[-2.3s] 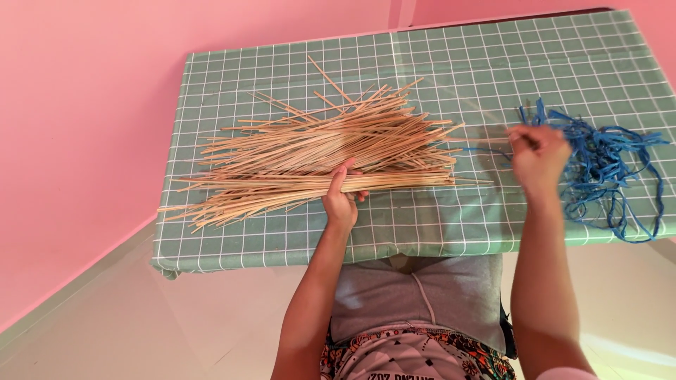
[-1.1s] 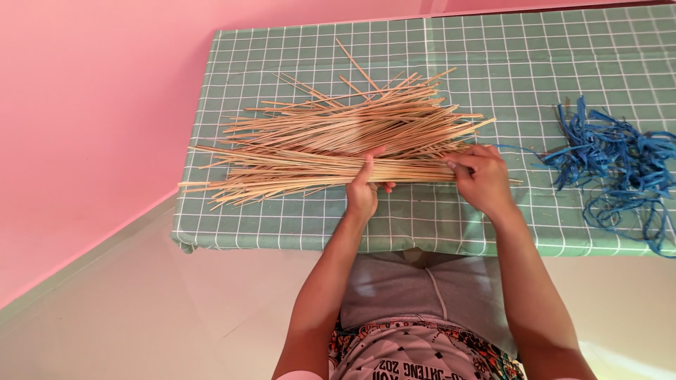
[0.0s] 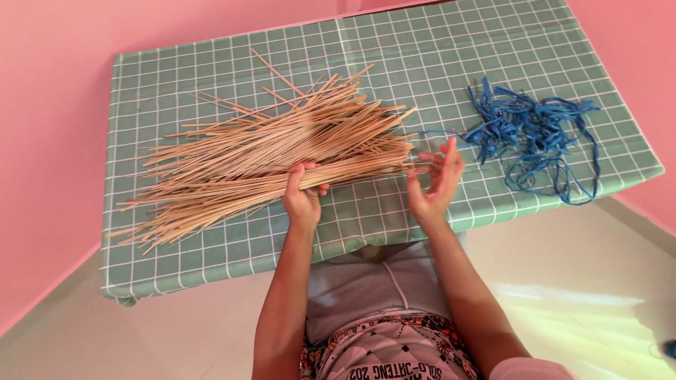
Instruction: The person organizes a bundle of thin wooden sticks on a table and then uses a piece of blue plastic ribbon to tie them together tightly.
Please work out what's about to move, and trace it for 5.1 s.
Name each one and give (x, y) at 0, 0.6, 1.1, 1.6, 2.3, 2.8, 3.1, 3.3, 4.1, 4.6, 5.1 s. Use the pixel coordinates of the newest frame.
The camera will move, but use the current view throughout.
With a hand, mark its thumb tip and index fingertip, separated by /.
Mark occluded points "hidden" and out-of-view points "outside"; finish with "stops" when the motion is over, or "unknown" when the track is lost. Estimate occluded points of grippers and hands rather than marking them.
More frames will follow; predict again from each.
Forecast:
right hand: (409, 169)/(455, 140) (410, 165)/(442, 142) (408, 168)/(441, 146) (400, 171)/(447, 147) (398, 172)/(437, 144) (408, 150)/(412, 139) (387, 175)/(383, 170) (385, 174)/(381, 171) (434, 153)/(422, 144) (413, 162)/(418, 145) (409, 161)/(414, 148)

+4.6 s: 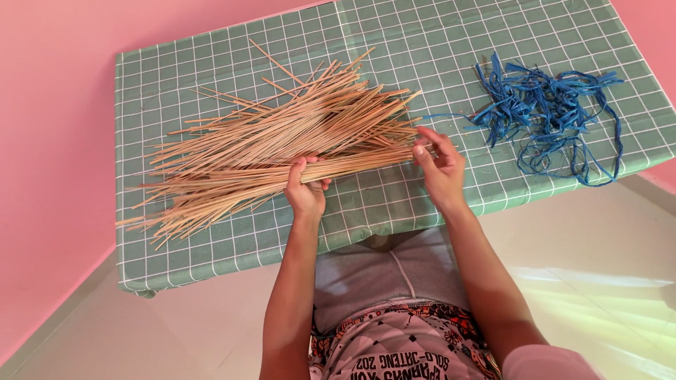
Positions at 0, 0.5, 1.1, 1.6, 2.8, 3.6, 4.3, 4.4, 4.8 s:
pale wooden stick: hidden hidden hidden hidden hidden hidden (365, 118) (364, 117) (398, 114)
right hand: (415, 146)/(420, 128) (412, 145)/(416, 132) (398, 165)/(402, 155) (425, 155)/(403, 148) outside/(396, 347) (405, 354)/(427, 320) (411, 96)/(416, 86) (406, 97)/(410, 86) (454, 80)/(458, 77)

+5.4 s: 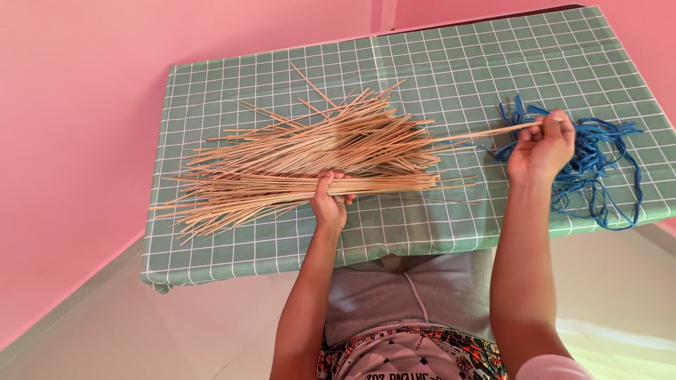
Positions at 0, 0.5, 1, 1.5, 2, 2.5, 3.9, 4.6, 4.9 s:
bundle of thin wooden sticks: (303, 188) (309, 190) (306, 186) (308, 183) (307, 185) (309, 189) (325, 215) (329, 181) (323, 182)
pale wooden stick: (444, 139) (379, 164) (344, 176) hidden hidden hidden hidden hidden hidden
left hand: (331, 175)/(340, 179) (337, 174)/(343, 166) (329, 174)/(333, 173) (331, 172)/(332, 172) (330, 173)/(330, 173) (327, 168)/(342, 176) (379, 184)/(376, 213) (354, 173)/(364, 168) (331, 172)/(340, 164)
right hand: (545, 118)/(553, 119) (487, 147)/(490, 151) (464, 163)/(477, 163) (448, 171)/(440, 170) (435, 182)/(440, 162) (433, 179)/(439, 158) (466, 138)/(460, 171) (528, 148)/(501, 115) (657, 133)/(665, 125)

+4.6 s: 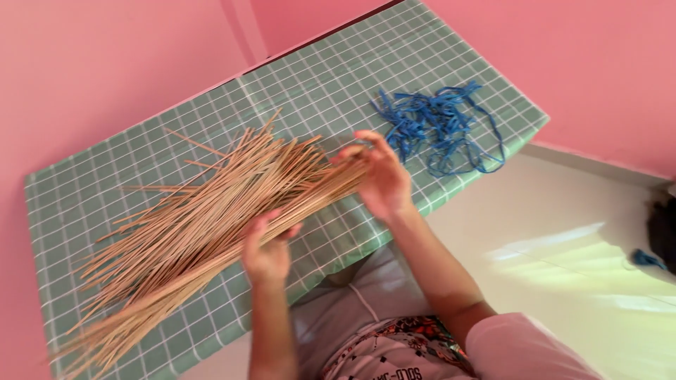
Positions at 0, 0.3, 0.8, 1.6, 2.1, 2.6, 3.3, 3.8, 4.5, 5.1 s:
bundle of thin wooden sticks: (227, 253) (229, 251) (237, 255) (193, 305) (195, 292) (143, 336) (167, 295) (206, 269) (188, 292) (221, 274)
blue plastic ribbon: hidden (477, 98) (490, 73) (250, 185) (268, 237) (222, 236) (196, 205) (190, 246) (179, 231) (179, 231)
blue plastic ribbon: hidden hidden hidden hidden hidden (365, 80) (371, 88) (294, 164) (282, 157) (299, 172)
left hand: (260, 227)/(267, 218) (233, 237)/(240, 225) (243, 245)/(249, 234) (263, 258)/(277, 250) (252, 259)/(270, 249) (174, 295)/(183, 289) (201, 258)/(210, 249) (222, 253)/(238, 247) (191, 272)/(204, 258) (220, 262)/(232, 251)
right hand: (384, 156)/(356, 132) (492, 92)/(495, 85) (513, 73)/(509, 76) (278, 163)/(269, 165) (307, 217)/(291, 200) (376, 55)/(370, 49) (381, 58)/(379, 57) (267, 210)/(258, 190) (289, 166)/(286, 166) (289, 187)/(283, 180)

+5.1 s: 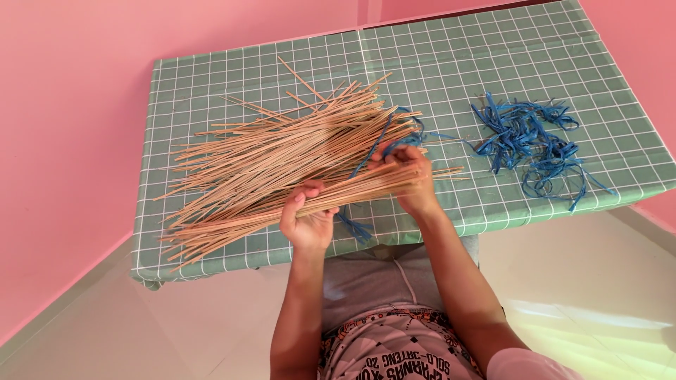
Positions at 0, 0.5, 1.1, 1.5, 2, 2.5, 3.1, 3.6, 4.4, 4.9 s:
bundle of thin wooden sticks: (298, 208) (299, 207) (303, 206) (310, 199) (316, 191) (335, 194) (329, 196) (314, 200) (309, 193) (307, 197)
blue plastic ribbon: (404, 142) (417, 151) (387, 149) (375, 157) (382, 150) (377, 166) (381, 187) (376, 204) (406, 199) (382, 199)
left hand: (301, 197)/(315, 191) (314, 196)/(330, 192) (319, 195)/(337, 192) (329, 185)/(348, 183) (336, 176)/(354, 173) (362, 185)/(380, 176) (374, 191)/(386, 178) (374, 205)/(384, 204) (363, 187)/(370, 174) (357, 177)/(373, 177)
right hand: (387, 154)/(385, 144) (391, 155)/(387, 151) (369, 168)/(369, 172) (376, 158)/(362, 161) (383, 157)/(380, 151) (394, 175)/(384, 173) (384, 186)/(391, 172) (387, 196)/(383, 189) (399, 187)/(384, 192) (391, 180)/(380, 183)

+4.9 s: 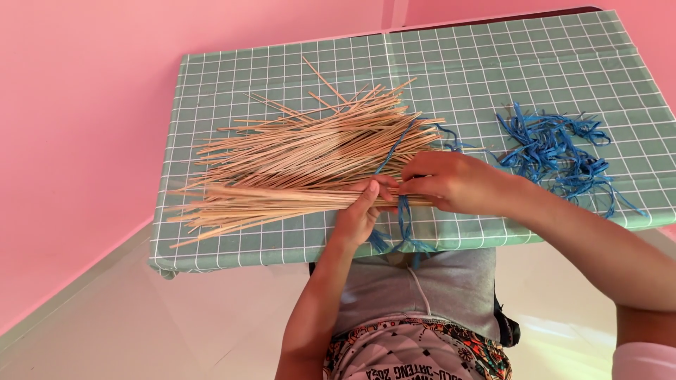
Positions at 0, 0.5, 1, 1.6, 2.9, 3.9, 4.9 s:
bundle of thin wooden sticks: (327, 199) (329, 201) (337, 200) (319, 193) (283, 199) (322, 178) (310, 181)
blue plastic ribbon: (404, 206) (401, 203) (397, 201) (383, 189) (381, 176) (385, 166) (378, 158)
left hand: (378, 182)/(394, 183) (399, 206)/(390, 204) (400, 213)/(382, 208) (380, 188)/(361, 189) (377, 182)/(361, 184) (364, 173)/(347, 175) (356, 168)/(338, 174)
right hand: (415, 188)/(403, 191) (399, 193)/(397, 192) (413, 178)/(404, 180) (413, 197)/(404, 197) (415, 187)/(409, 187) (416, 162)/(410, 161) (409, 173)/(403, 173)

